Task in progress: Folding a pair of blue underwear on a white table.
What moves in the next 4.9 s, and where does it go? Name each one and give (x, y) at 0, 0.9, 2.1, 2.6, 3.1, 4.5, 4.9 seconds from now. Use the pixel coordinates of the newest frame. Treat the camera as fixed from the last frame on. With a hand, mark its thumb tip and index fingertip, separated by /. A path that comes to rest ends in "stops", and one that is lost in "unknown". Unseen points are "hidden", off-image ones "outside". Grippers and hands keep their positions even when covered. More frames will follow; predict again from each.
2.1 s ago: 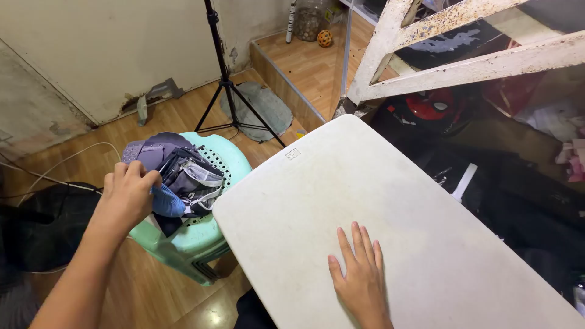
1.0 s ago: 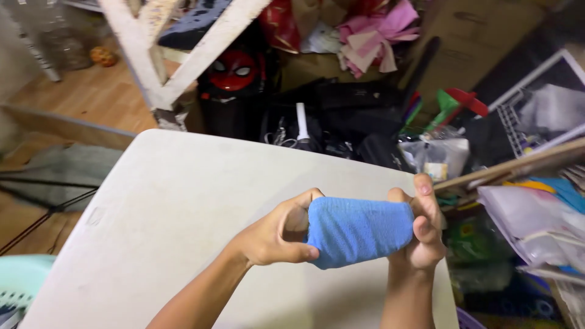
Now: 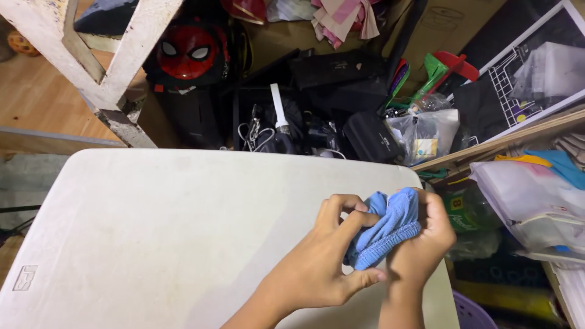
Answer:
blue underwear: (386, 228) (323, 226) (298, 220) (344, 215) (332, 203) (310, 248) (299, 251)
left hand: (389, 279)/(379, 222) (267, 217)/(272, 215) (261, 190)/(264, 184) (299, 275)/(349, 234) (245, 235)/(278, 217) (266, 241)/(275, 234) (282, 253)/(302, 259)
right hand: (394, 205)/(401, 195) (366, 225)/(370, 204) (338, 239)/(326, 219) (360, 217)/(367, 167) (398, 205)/(413, 169) (327, 235)/(321, 209) (354, 245)/(312, 257)

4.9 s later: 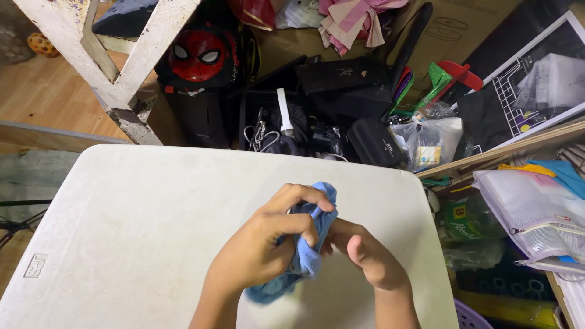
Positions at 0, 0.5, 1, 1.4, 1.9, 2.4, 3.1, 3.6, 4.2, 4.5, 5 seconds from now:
blue underwear: (306, 245) (325, 235) (324, 238) (320, 279) (351, 291) (370, 327) (357, 318) (307, 255) (303, 247) (304, 252) (301, 252)
left hand: (290, 246)/(309, 251) (300, 212)/(317, 179) (262, 225)/(278, 210) (277, 270)/(287, 270) (296, 261)/(276, 287) outside/(305, 325) outside (257, 215)/(261, 210) (283, 303)/(281, 289) (263, 314)/(266, 315) (266, 312)/(267, 313)
right hand: (358, 239)/(318, 252) (339, 241)/(328, 209) (406, 229)/(396, 228) (360, 271)/(365, 276) (443, 288)/(449, 292) outside outside (367, 222)/(366, 213) (318, 303)/(323, 289) (329, 316)/(329, 312) (317, 315)/(319, 316)

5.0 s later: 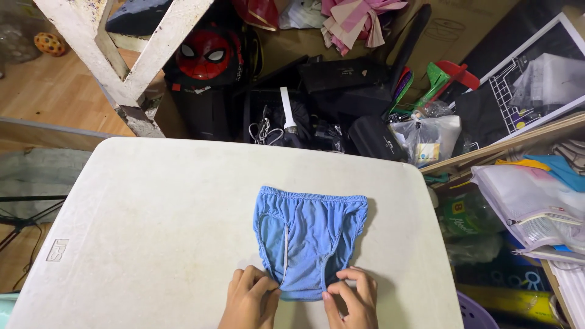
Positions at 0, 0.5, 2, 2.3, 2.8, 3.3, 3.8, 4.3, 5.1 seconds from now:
blue underwear: (309, 239) (307, 245) (307, 243) (305, 237) (306, 232) (305, 223) (306, 222) (303, 217) (306, 211)
left hand: (275, 294)/(277, 295) (275, 309)/(286, 295) (284, 291)/(285, 288) (283, 275)/(287, 264) (288, 279)/(290, 260) (284, 248)/(287, 239) (295, 246)/(292, 232) (293, 247)/(287, 231) (294, 232)/(291, 215)
right hand: (325, 298)/(327, 299) (327, 311)/(320, 289) (325, 293)/(320, 281) (319, 278)/(316, 259) (318, 280)/(315, 262) (322, 254)/(321, 247) (322, 257)/(319, 238) (319, 245)/(315, 231) (320, 234)/(319, 217)

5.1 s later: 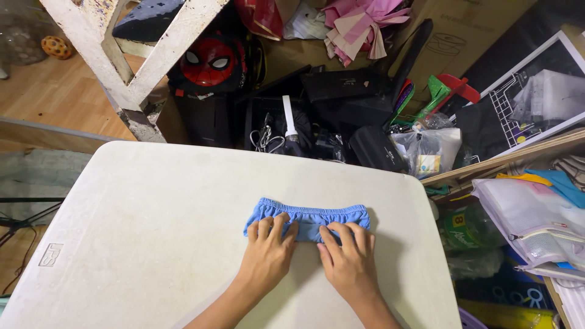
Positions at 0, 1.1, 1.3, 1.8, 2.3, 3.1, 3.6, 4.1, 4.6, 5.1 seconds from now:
blue underwear: (308, 222) (311, 218) (311, 218) (302, 214) (326, 205) (286, 195) (273, 198) (270, 220) (291, 193) (280, 221)
left hand: (296, 243)/(293, 226) (291, 222)/(289, 207) (292, 215)/(292, 204) (280, 221)/(289, 206) (306, 230)/(311, 203) (278, 229)/(273, 191) (273, 218)/(276, 197) (252, 220)/(290, 172) (261, 222)/(285, 209) (261, 209)/(269, 199)
right hand: (322, 245)/(321, 229) (331, 217)/(329, 210) (331, 216)/(329, 209) (309, 223)/(310, 208) (343, 210)/(345, 196) (282, 195)/(290, 178) (279, 188)/(290, 171) (274, 220)/(256, 197) (301, 184)/(288, 195) (280, 230)/(281, 234)

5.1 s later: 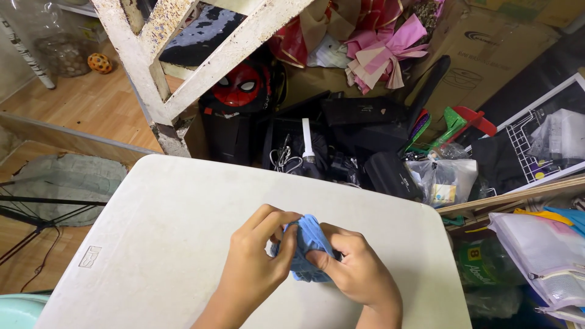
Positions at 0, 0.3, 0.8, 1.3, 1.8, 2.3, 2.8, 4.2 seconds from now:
blue underwear: (309, 247) (311, 274) (317, 259) (330, 249) (319, 226) (301, 214) (298, 213) (306, 225)
left hand: (292, 234)/(300, 224) (293, 239)/(304, 246) (298, 254)/(307, 232) (312, 246)/(320, 234) (299, 225)/(298, 209) (293, 227)/(290, 196) (288, 219)/(282, 194) (284, 231)/(299, 222)
right hand: (309, 255)/(309, 259) (313, 281)/(323, 284) (338, 261)/(314, 234) (352, 232)/(357, 199) (338, 234)/(340, 203) (313, 225)/(315, 202) (322, 209)/(314, 206) (314, 211)/(315, 201)

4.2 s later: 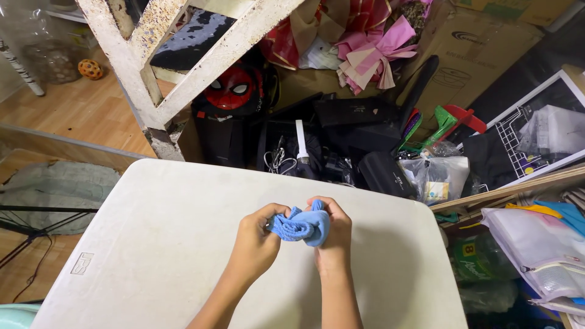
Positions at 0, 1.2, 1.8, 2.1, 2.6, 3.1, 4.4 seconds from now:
blue underwear: (300, 226) (270, 231) (282, 255) (271, 252) (271, 248) (267, 251) (295, 229)
left hand: (278, 232)/(293, 223) (254, 219)/(261, 208) (271, 227)/(287, 224) (260, 224)/(273, 231) (255, 222)/(266, 232) (251, 238)/(262, 238) (284, 236)/(282, 239)
right hand: (308, 211)/(309, 202) (283, 224)/(280, 209) (291, 228)/(301, 223) (288, 220)/(297, 219) (292, 218)/(277, 229) (286, 260)/(277, 214) (299, 230)/(311, 222)

